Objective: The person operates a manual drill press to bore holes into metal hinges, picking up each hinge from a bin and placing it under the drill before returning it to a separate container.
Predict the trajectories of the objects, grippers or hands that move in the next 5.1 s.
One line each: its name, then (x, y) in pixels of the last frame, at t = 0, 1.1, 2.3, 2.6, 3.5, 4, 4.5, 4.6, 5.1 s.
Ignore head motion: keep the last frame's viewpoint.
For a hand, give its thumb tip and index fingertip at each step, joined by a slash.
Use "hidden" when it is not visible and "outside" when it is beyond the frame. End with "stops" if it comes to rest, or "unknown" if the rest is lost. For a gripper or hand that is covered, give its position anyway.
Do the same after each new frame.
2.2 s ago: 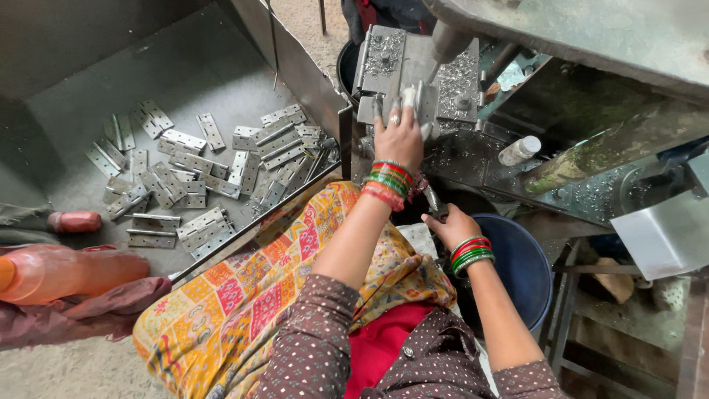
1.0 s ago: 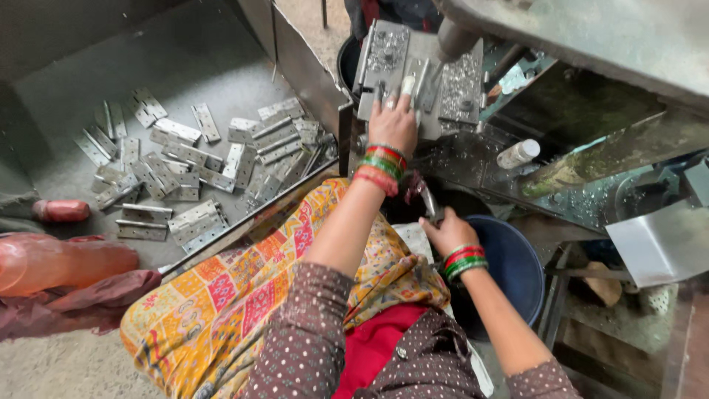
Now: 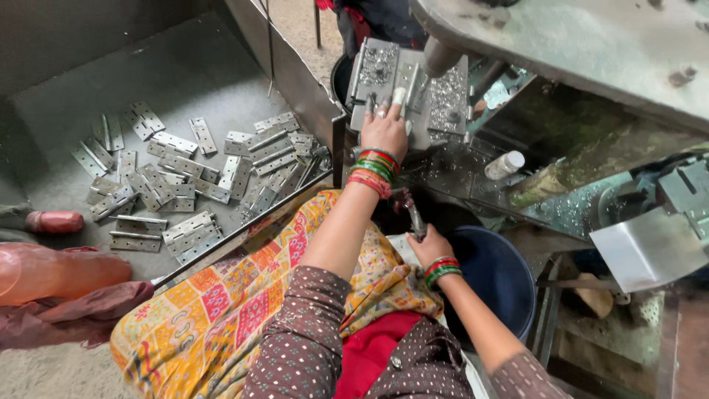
drill press lever handle: (415, 218) (415, 220) (432, 205) (431, 209) stops
steel hinge: (410, 85) (412, 70) (421, 73) stops
steel hinge: (141, 225) (141, 225) (106, 224) (154, 215) (401, 115) (403, 122) (408, 119) (405, 121) (417, 110)
left hand: (400, 125)/(399, 123) (406, 115)/(404, 116) (149, 221)/(145, 225) (182, 197)/(191, 197) (388, 157)/(367, 132) (401, 152)/(402, 146) (399, 147)/(405, 130) (401, 154)/(400, 135) (413, 137)/(409, 125)
right hand: (409, 232)/(424, 231) (407, 232)/(423, 233) (424, 224)/(441, 230) (421, 226)/(438, 232) (418, 232)/(436, 233) (419, 230)/(439, 231) stops

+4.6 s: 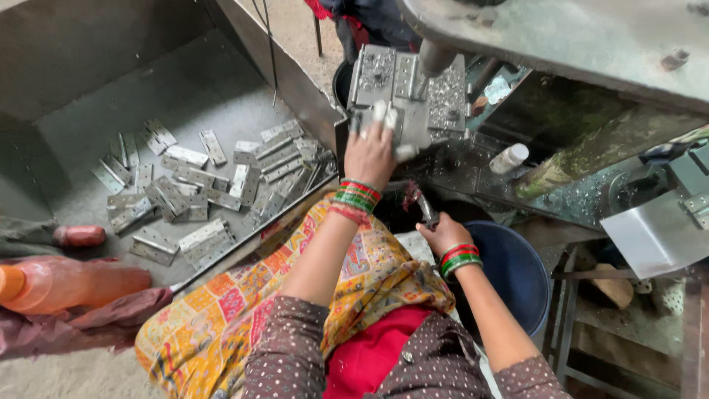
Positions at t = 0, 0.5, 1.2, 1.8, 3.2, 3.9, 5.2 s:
steel hinge: (389, 117) (402, 107) (406, 93) (408, 81) (411, 139) (408, 125) (408, 89)
left hand: (393, 151)/(391, 132) (404, 134)/(400, 122) (402, 119)/(401, 114) (400, 111)/(400, 109) (401, 147)/(403, 137) (406, 152)/(402, 137) (399, 123)/(398, 123)

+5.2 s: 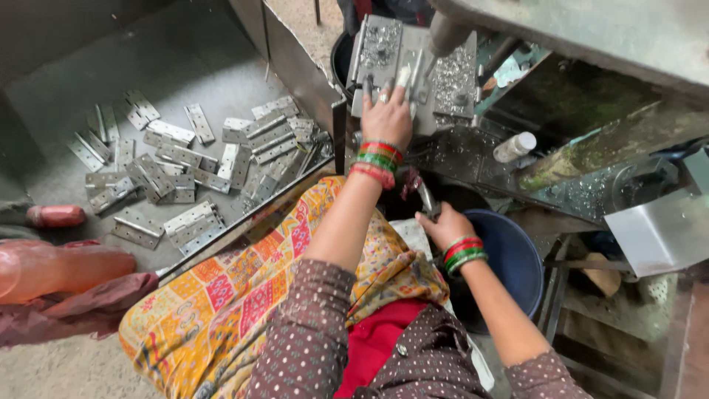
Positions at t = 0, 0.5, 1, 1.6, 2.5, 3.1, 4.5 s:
drill press lever handle: (428, 199) (423, 205) (419, 205) (431, 205) (424, 209) (426, 201) (419, 214)
steel hinge: (414, 75) (409, 67) (410, 55) (410, 55) (410, 55) (410, 55) hidden
steel hinge: (189, 218) (189, 218) (189, 218) (197, 218) (370, 105) (407, 91) (409, 71)
left hand: (404, 112)/(403, 111) (401, 105)/(399, 104) (373, 140)/(375, 125) (174, 232)/(169, 210) (371, 144)/(369, 121) (405, 125)/(402, 113) (398, 109)/(399, 111)
right hand: (418, 219)/(435, 219) (414, 222)/(431, 220) (412, 223)/(428, 220) (420, 222)/(436, 226) (414, 225)/(430, 223) (418, 220)/(438, 218) (408, 229)/(423, 228)

